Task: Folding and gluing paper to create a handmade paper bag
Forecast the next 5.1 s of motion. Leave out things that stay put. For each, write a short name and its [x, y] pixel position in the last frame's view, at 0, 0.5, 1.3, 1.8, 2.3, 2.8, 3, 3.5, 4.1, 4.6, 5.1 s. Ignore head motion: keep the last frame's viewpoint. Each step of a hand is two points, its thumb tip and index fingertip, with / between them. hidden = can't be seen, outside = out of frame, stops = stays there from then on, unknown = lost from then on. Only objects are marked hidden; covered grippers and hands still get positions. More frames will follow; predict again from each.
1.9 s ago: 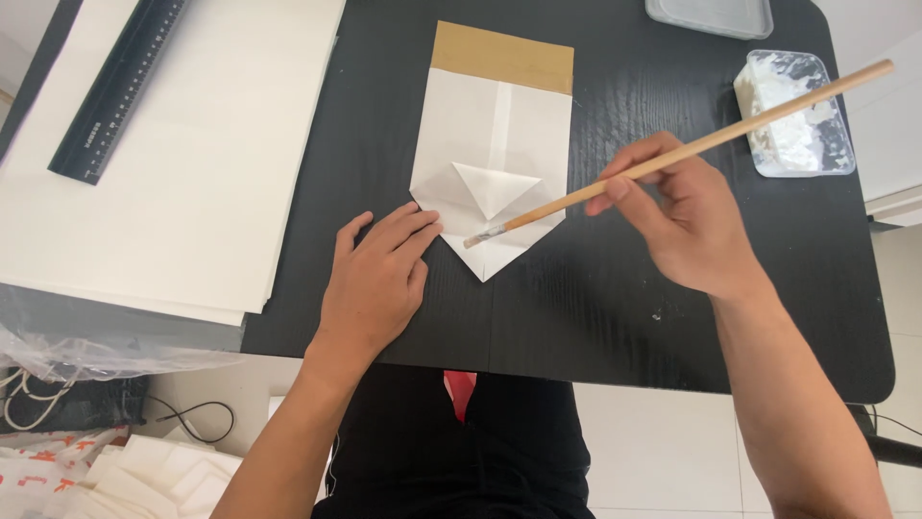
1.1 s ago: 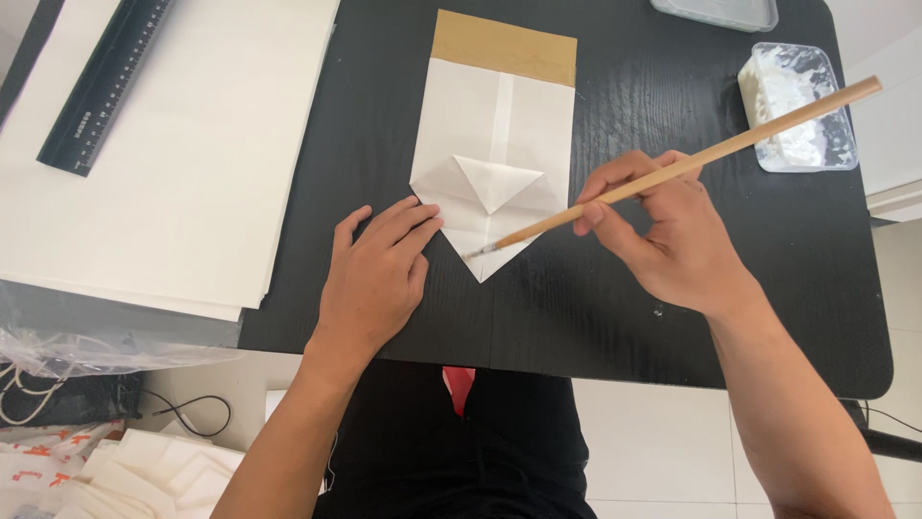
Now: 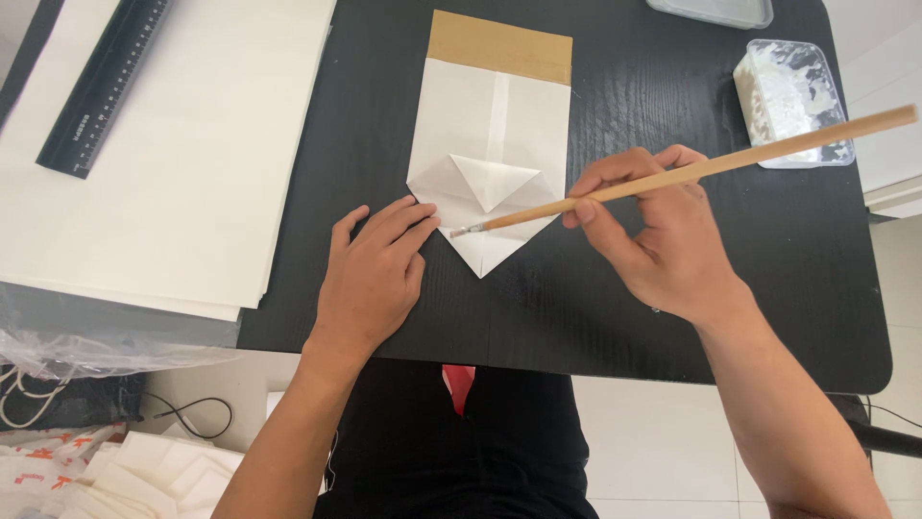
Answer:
long wooden glue brush: [683, 174] [671, 197] [679, 210] [684, 198] [654, 206] [661, 243] [673, 265] [729, 269] [736, 307] [728, 329] [727, 336]
left hand: [406, 250]/[435, 221] [406, 248]/[436, 221] [406, 249]/[435, 221] [405, 250]/[437, 221] [402, 248]/[436, 221] [403, 248]/[435, 221] [404, 249]/[435, 222] [408, 249]/[444, 239] [421, 254]/[459, 253] stops
right hand: [576, 201]/[578, 197] [571, 224]/[567, 229] [575, 232]/[574, 240] [569, 220]/[569, 222] [544, 215]/[551, 218] [552, 240]/[564, 247] [561, 254]/[571, 260] [671, 248]/[675, 254] [656, 274]/[648, 281] [645, 298]/[636, 311] [638, 298]/[632, 306]

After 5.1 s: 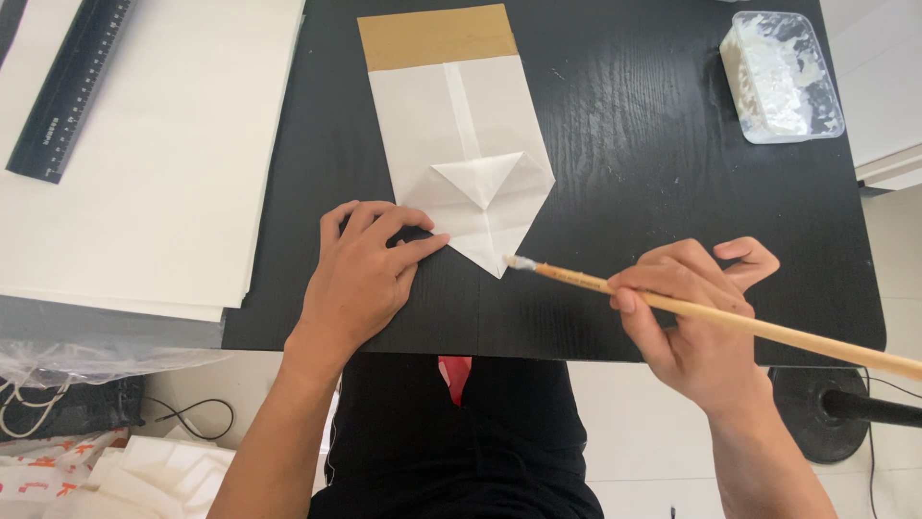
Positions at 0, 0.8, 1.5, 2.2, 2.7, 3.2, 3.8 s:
long wooden glue brush: [713, 316] [716, 312] [674, 312] [729, 302] [713, 357] [710, 352] [664, 329]
right hand: [622, 281]/[618, 290] [632, 281]/[626, 290] [577, 279]/[567, 283] [648, 263]/[643, 276] [617, 310]/[612, 322] [616, 314]/[613, 327] [574, 291]/[564, 296]

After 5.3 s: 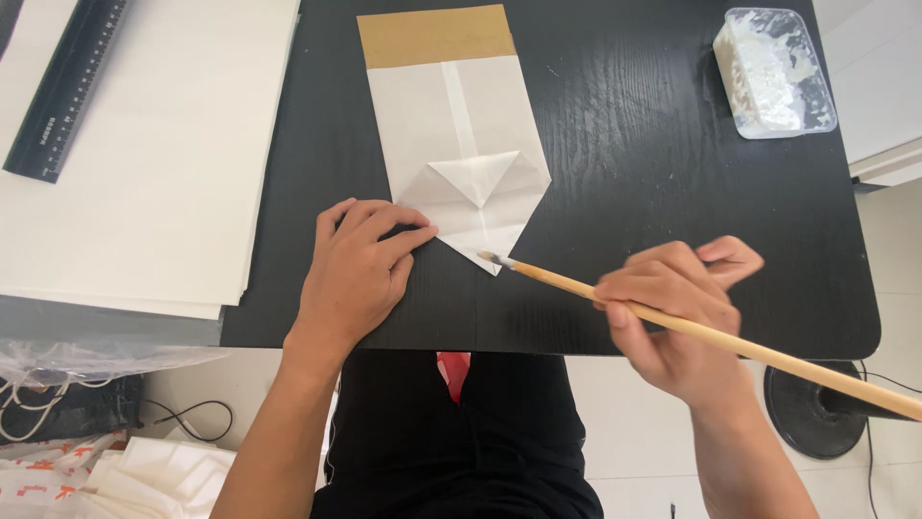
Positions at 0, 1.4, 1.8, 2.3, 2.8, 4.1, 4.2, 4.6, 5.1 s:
white paper bag with brown top band: [461, 134] [464, 135] [464, 146] [464, 145] [464, 146] [460, 159] [460, 165] [455, 210] [454, 213]
long wooden glue brush: [700, 333] [874, 182] [887, 163] [846, 177] [836, 182] [787, 153] stops
left hand: [400, 243]/[431, 238] [403, 245]/[433, 239] [409, 245]/[431, 254] [408, 245]/[432, 255] [406, 247]/[432, 254] [417, 254]/[437, 273] [427, 267]/[438, 282] [422, 319]/[437, 337] [429, 324]/[477, 326]
right hand: [606, 295]/[598, 306] [872, 175]/[870, 177] [869, 147]/[867, 136] [813, 175]/[841, 158] [800, 198]/[831, 186] [798, 295]/[786, 288] [589, 331]/[597, 324] [510, 370]/[525, 380] [524, 358]/[522, 372]

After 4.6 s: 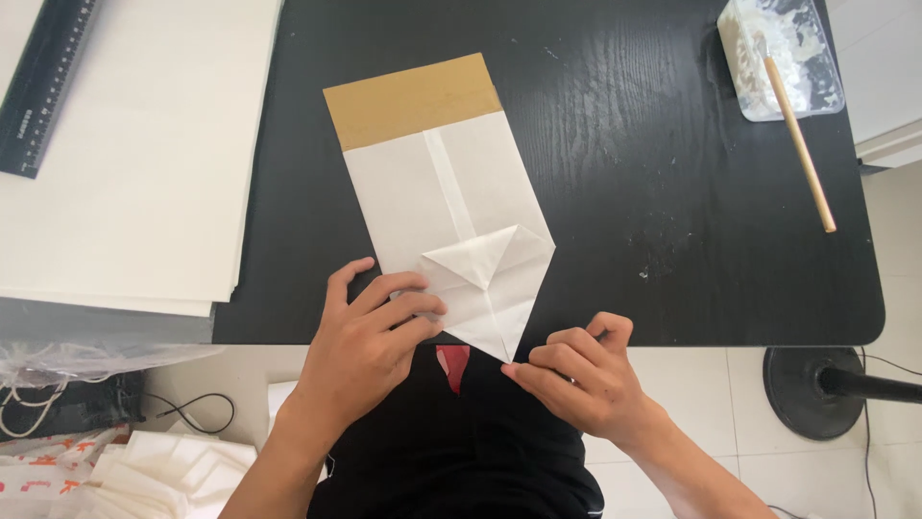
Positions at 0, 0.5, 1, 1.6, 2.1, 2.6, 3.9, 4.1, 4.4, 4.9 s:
white paper bag with brown top band: [448, 200] [447, 203] [445, 202] [436, 192] [435, 180] [436, 182] [451, 162] stops
left hand: [415, 313]/[431, 331] [423, 318]/[472, 320] [442, 319]/[473, 322] [399, 285]/[451, 256] [419, 282]/[456, 266] [489, 342]/[479, 268] [496, 338]/[475, 250] [497, 340]/[477, 245] stops
right hand: [506, 364]/[522, 374] [520, 352]/[518, 366] [512, 339]/[523, 350] [491, 269]/[497, 271] [482, 256]/[486, 253] [476, 262]/[475, 219] [476, 238]/[477, 195] [477, 240]/[477, 185] [497, 266]/[495, 184] [495, 327]/[495, 268]

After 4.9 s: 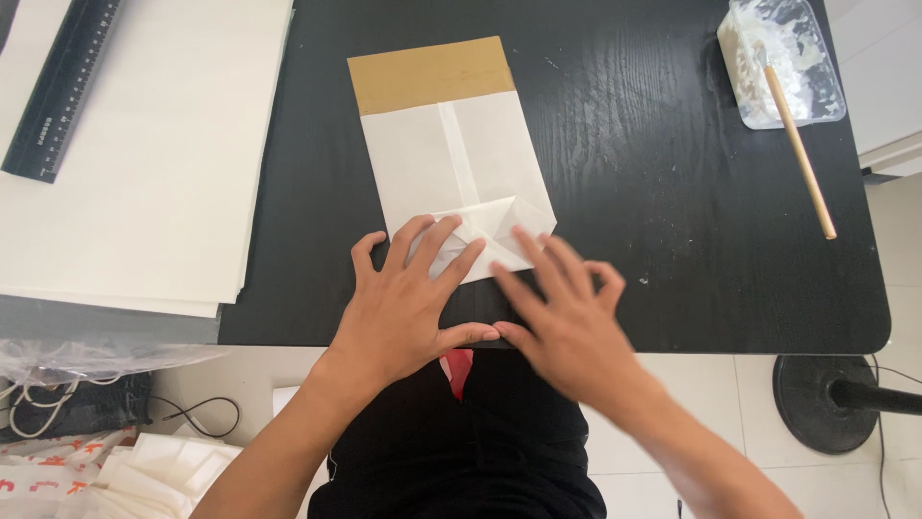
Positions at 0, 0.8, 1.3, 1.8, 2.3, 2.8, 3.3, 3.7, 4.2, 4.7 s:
white paper bag with brown top band: [452, 160] [450, 156] [448, 156] [448, 158] [446, 155] [454, 162] [476, 234] [478, 247] [479, 216] [464, 186]
left hand: [497, 339]/[479, 245] [503, 349]/[478, 242] [481, 263]/[472, 223] [481, 233]/[478, 177] [478, 235]/[483, 200] [477, 244]/[478, 236] [460, 366]/[453, 328] [434, 365]/[446, 359] [480, 352]/[450, 312] [448, 265]/[458, 255]
right hand: [497, 328]/[497, 270] [517, 319]/[529, 264] [524, 264]/[532, 215] [487, 230]/[482, 191] [495, 230]/[488, 206] [528, 237]/[518, 229] [518, 369]/[525, 339] [542, 366]/[521, 375] [540, 322]/[538, 322] [520, 307]/[520, 279]

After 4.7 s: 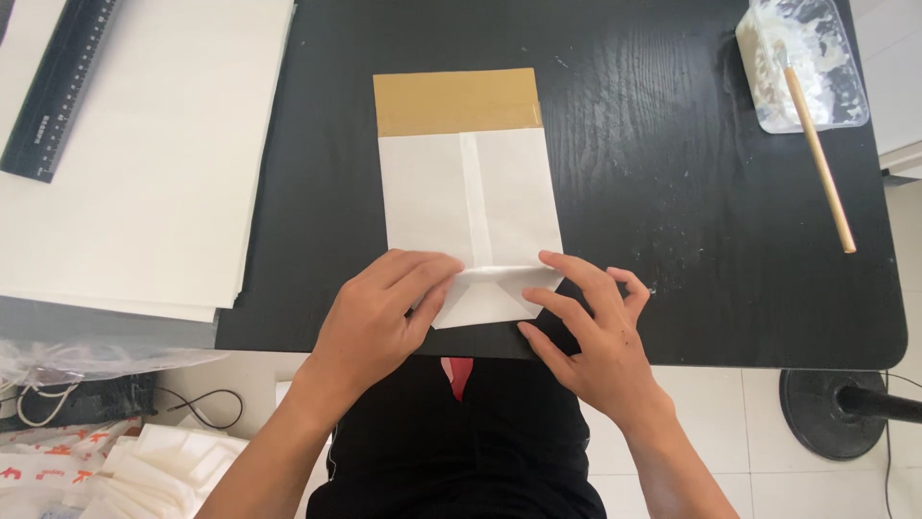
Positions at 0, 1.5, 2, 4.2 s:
long wooden glue brush: [815, 148] [815, 148] [815, 148] [826, 126]
left hand: [452, 281]/[462, 271] [438, 268]/[450, 255] [436, 268]/[451, 256] [480, 311]/[486, 293]
right hand: [524, 323]/[526, 295] [485, 322]/[482, 293] [488, 320]/[488, 299] [917, 240]/[909, 209]

